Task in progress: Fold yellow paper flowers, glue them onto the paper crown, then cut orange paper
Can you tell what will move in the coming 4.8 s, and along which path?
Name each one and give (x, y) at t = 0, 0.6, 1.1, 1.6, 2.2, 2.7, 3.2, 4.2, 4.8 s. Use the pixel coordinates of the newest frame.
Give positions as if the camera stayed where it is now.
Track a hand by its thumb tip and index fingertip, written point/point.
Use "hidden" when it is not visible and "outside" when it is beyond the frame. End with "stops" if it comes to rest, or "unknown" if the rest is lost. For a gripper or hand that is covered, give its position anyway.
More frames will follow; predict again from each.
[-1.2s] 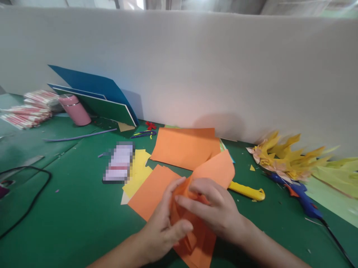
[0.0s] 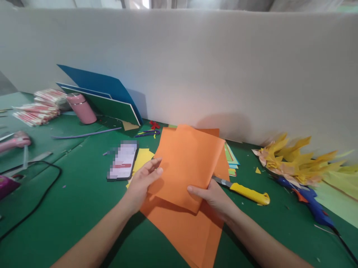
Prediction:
orange paper sheet: (186, 167) (180, 178) (181, 179) (181, 179) (181, 179) (180, 178) (180, 179) (171, 178) (170, 180)
left hand: (163, 166)/(163, 159) (173, 175)/(175, 173) (174, 176)/(175, 173) (174, 176)/(175, 172) (174, 177)/(174, 171) (173, 175)/(174, 171) (173, 176)/(173, 170) (165, 178)/(168, 173) (156, 182)/(152, 182)
right hand: (188, 188)/(185, 170) (187, 192)/(180, 178) (188, 191)/(181, 179) (188, 190)/(180, 180) (187, 189)/(180, 180) (187, 188)/(181, 180) (186, 188)/(180, 181) (175, 215)/(163, 206) (175, 215)/(162, 207)

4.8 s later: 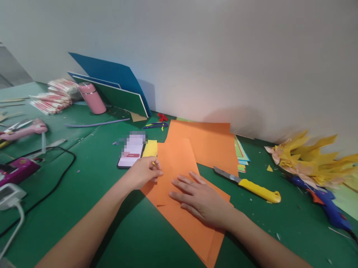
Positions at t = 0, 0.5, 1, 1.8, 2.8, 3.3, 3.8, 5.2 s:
left hand: (163, 172)/(159, 172) (163, 173)/(162, 174) (163, 173)/(162, 176) (162, 185)/(160, 183) (174, 177)/(188, 168) (190, 169)/(193, 167) (191, 154)/(193, 146) (186, 175)/(193, 173)
right hand: (181, 204)/(169, 196) (181, 205)/(168, 198) (178, 211)/(167, 203) (178, 211)/(168, 203) (178, 214)/(165, 206) (178, 217)/(165, 202) (179, 217)/(166, 202) (219, 198)/(207, 203)

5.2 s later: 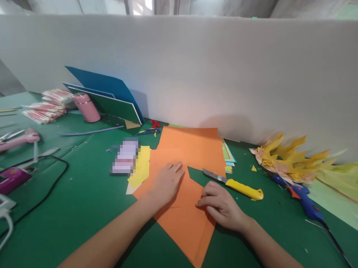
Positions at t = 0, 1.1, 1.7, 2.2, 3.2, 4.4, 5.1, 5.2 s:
orange paper sheet: (169, 176) (172, 176) (174, 177) (174, 182) stops
yellow-handled knife: (234, 185) (217, 201) (229, 209) (228, 215) (232, 211) (213, 185) (206, 178) (205, 176)
left hand: (178, 178)/(185, 176) (177, 189)/(176, 195) (189, 203)/(185, 205) (191, 176)/(198, 179) (193, 193)/(197, 178) (194, 194)/(186, 169) stops
right hand: (207, 198)/(197, 204) (223, 205)/(210, 196) (225, 208)/(212, 198) (218, 212)/(209, 200) (225, 207)/(214, 197) (207, 185)/(201, 177) (200, 176)/(194, 169) (198, 174)/(193, 167)

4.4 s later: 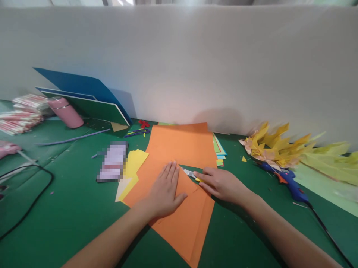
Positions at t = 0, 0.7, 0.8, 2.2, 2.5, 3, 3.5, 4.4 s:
orange paper sheet: (164, 186) (164, 185) (164, 185) (164, 184) (164, 186) (170, 189) (178, 186) (173, 207)
small pile of orange paper squares: (180, 225) (180, 225) (180, 225) (180, 225) (180, 225) (180, 225) (180, 225) (172, 212)
yellow-handled knife: (206, 182) (198, 176) (197, 174) (182, 152) (191, 153) stops
left hand: (187, 193)/(178, 168) (187, 194)/(178, 169) (188, 194)/(178, 169) (188, 194)/(178, 169) (186, 193)/(183, 179) (189, 252)/(182, 209) (180, 239)/(176, 196) (145, 179)/(148, 170)
right hand: (200, 183)/(193, 175) (193, 175)/(187, 168) (190, 172)/(185, 166) (179, 154)/(177, 149) (186, 155)/(185, 147) (178, 177)/(173, 160) (193, 166)/(186, 158) (182, 206)/(181, 174)

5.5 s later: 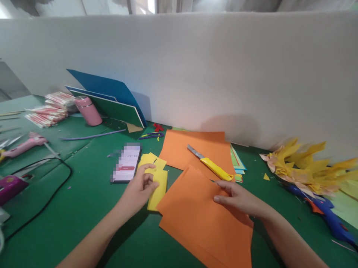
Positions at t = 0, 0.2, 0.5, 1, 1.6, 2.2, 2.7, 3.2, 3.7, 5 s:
orange paper sheet: (204, 212) (204, 211) (204, 209) (204, 209) (204, 209) (204, 209) (203, 209) (204, 209) (203, 210) (194, 169)
small pile of orange paper squares: (204, 221) (205, 220) (205, 219) (205, 219) (205, 218) (204, 218) (204, 219) (205, 218) (204, 218) (194, 170)
yellow paper pieces: (154, 177) (152, 171) (149, 170) (145, 166) (145, 168) (146, 166) stops
orange-topped stack of colored paper: (197, 153) (197, 153) (197, 153) (197, 153) (197, 153) (197, 153) (197, 153) (197, 151) (198, 149) (203, 147)
left hand: (155, 181)/(157, 168) (151, 167)/(156, 166) (163, 176)/(167, 171) (160, 172)/(156, 163) (165, 173)/(159, 163) (161, 171)/(159, 163) (165, 169)/(160, 160) (176, 173)/(188, 170) (191, 172)/(196, 166) (171, 175)/(165, 161)
right hand: (211, 197)/(202, 190) (211, 197)/(201, 190) (211, 197)/(201, 189) (211, 197)/(201, 188) (211, 197)/(201, 188) (212, 197)/(201, 187) (212, 197)/(202, 188) (212, 197)/(203, 189) (214, 197)/(205, 191) (216, 177)/(214, 169)

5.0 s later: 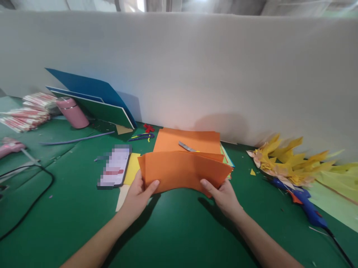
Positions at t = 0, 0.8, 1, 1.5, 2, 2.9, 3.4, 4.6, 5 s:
orange paper sheet: (183, 170) (180, 188) (180, 194) (184, 191) (174, 196) (182, 209) (186, 201) (187, 198) (185, 194)
small pile of orange paper squares: (183, 171) (181, 188) (181, 195) (184, 192) (174, 196) (182, 210) (185, 203) (182, 217) (182, 217)
left hand: (160, 178)/(155, 164) (159, 183)/(160, 167) (155, 185)/(156, 170) (152, 180)/(150, 172) (152, 183)/(159, 168) (158, 196)/(174, 189) (158, 189)/(160, 177) (160, 187)/(163, 181) (154, 176)/(161, 182)
right hand: (204, 178)/(203, 169) (201, 173)/(200, 170) (204, 173)/(206, 173) (212, 174)/(211, 171) (191, 200)/(190, 202) (175, 247)/(170, 245) (173, 256)/(169, 233) (182, 228)/(188, 229) (188, 191)/(188, 192)

